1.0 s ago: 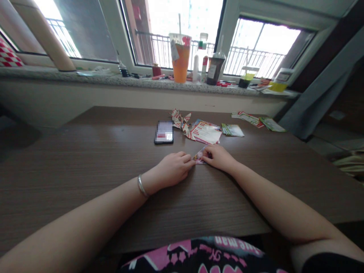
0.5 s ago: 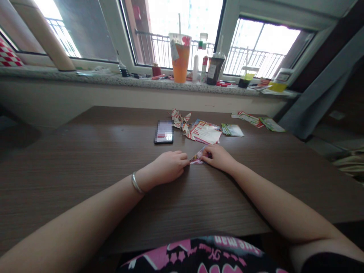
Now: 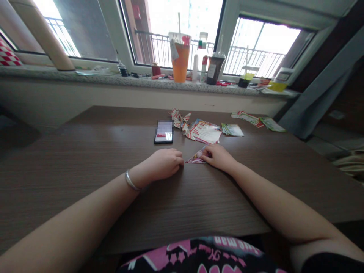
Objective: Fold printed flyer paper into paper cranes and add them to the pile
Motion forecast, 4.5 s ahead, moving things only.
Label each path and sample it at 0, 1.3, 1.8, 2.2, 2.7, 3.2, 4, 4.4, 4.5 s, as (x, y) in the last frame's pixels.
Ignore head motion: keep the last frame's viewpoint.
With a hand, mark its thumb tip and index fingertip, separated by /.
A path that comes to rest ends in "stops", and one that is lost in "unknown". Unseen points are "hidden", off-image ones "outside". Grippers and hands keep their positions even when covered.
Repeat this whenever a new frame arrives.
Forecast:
left hand: (178, 165)/(181, 168) (190, 173)/(196, 172) (188, 174)/(198, 171) (189, 173)/(200, 171) (190, 174)/(200, 172) (189, 174)/(200, 172) (188, 174)/(198, 175) (187, 173)/(192, 180) (187, 173)/(192, 180)
right hand: (201, 157)/(205, 158) (199, 156)/(201, 155) (198, 160)/(201, 157) (198, 160)/(200, 157) (197, 165)/(197, 154) (199, 163)/(199, 147) (205, 152)/(206, 146) stops

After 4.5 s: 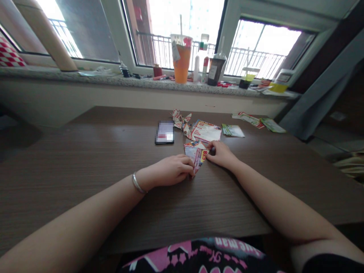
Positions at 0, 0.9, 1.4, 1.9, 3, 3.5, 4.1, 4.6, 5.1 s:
left hand: (188, 173)/(194, 180) (188, 173)/(194, 180) (189, 173)/(192, 180) (189, 172)/(193, 179) (194, 174)/(197, 172) (192, 176)/(194, 181) (191, 174)/(193, 181) (189, 170)/(194, 158) (191, 170)/(189, 162)
right hand: (205, 155)/(207, 149) (209, 151)/(208, 150) (211, 149)/(208, 151) (207, 153)/(206, 150) (201, 160)/(199, 147) (201, 160)/(199, 148) (201, 161)/(199, 149) (201, 160)/(199, 149) (200, 162)/(196, 150)

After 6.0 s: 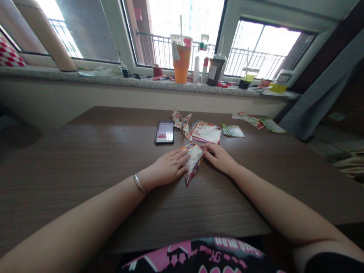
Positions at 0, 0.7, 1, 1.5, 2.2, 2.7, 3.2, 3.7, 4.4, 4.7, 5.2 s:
folded printed flyer sheet: (193, 161) (195, 164) (194, 165) (193, 165) (193, 163) (194, 163) (193, 162) (192, 155) (193, 151) stops
left hand: (189, 168)/(191, 157) (189, 169)/(192, 158) (189, 169)/(191, 151) (188, 165)/(189, 144) (187, 159)/(180, 163) (184, 164)/(182, 164) (172, 163)/(173, 166) (178, 162)/(174, 163) (183, 152)/(173, 156) (183, 152)/(175, 153) (188, 156)/(180, 147)
right hand: (203, 153)/(198, 147) (203, 162)/(197, 158) (203, 166)/(194, 159) (202, 167)/(192, 159) (203, 163)/(196, 156) (205, 163)/(198, 160) (213, 166)/(202, 161) (208, 160)/(206, 160) (206, 153)/(204, 146) (203, 154)/(203, 143) (200, 156)/(200, 145)

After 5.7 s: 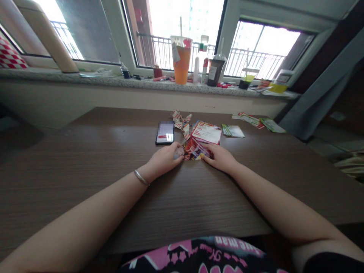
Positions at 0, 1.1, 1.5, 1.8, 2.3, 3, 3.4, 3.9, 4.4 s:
folded printed flyer sheet: (192, 150) (195, 159) (194, 158) (193, 157) (191, 155) (191, 153) (191, 154) stops
left hand: (185, 157)/(181, 148) (186, 168)/(189, 167) (187, 169)/(189, 167) (190, 169)/(189, 167) (188, 167)/(184, 163) (182, 164)/(183, 164) (184, 166)/(183, 165) (183, 168)/(183, 167) (181, 168)/(185, 167)
right hand: (202, 157)/(201, 148) (210, 154)/(205, 155) (206, 156)/(203, 158) (200, 165)/(196, 159) (198, 175)/(193, 164) (202, 167)/(199, 167) (201, 168)/(198, 168) (206, 168)/(201, 167) (202, 163)/(203, 164)

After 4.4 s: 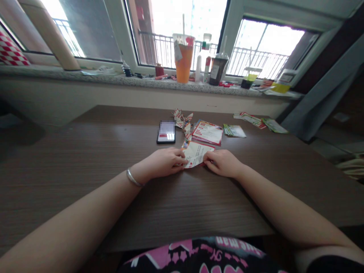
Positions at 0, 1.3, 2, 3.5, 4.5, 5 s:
folded printed flyer sheet: (196, 155) (198, 153) (196, 159) (188, 156) stops
left hand: (183, 168)/(188, 166) (187, 166)/(193, 159) (191, 183)/(207, 179) (191, 186)/(195, 164) (190, 175)/(193, 176) (189, 170)/(190, 174)
right hand: (205, 163)/(206, 164) (207, 155)/(210, 157) (211, 151)/(208, 148) (202, 168)/(200, 166) (205, 166)/(204, 168) (206, 168)/(204, 169)

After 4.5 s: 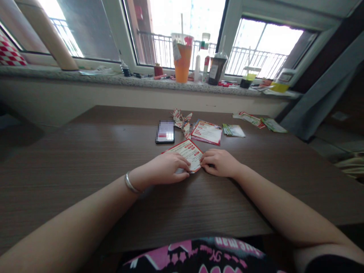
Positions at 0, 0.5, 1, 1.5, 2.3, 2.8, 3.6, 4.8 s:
left hand: (188, 175)/(191, 176) (187, 170)/(188, 174) (186, 161)/(179, 164) (185, 164)/(177, 165) (183, 159)/(178, 161) (182, 157)/(181, 158) (185, 162)/(186, 161) (190, 170)/(192, 159)
right hand: (203, 166)/(202, 168) (204, 168)/(202, 169) (202, 162)/(198, 162) (200, 161)/(198, 161) (199, 164)/(197, 164) (199, 162)/(197, 162) (201, 160)/(199, 159) (204, 160)/(200, 160)

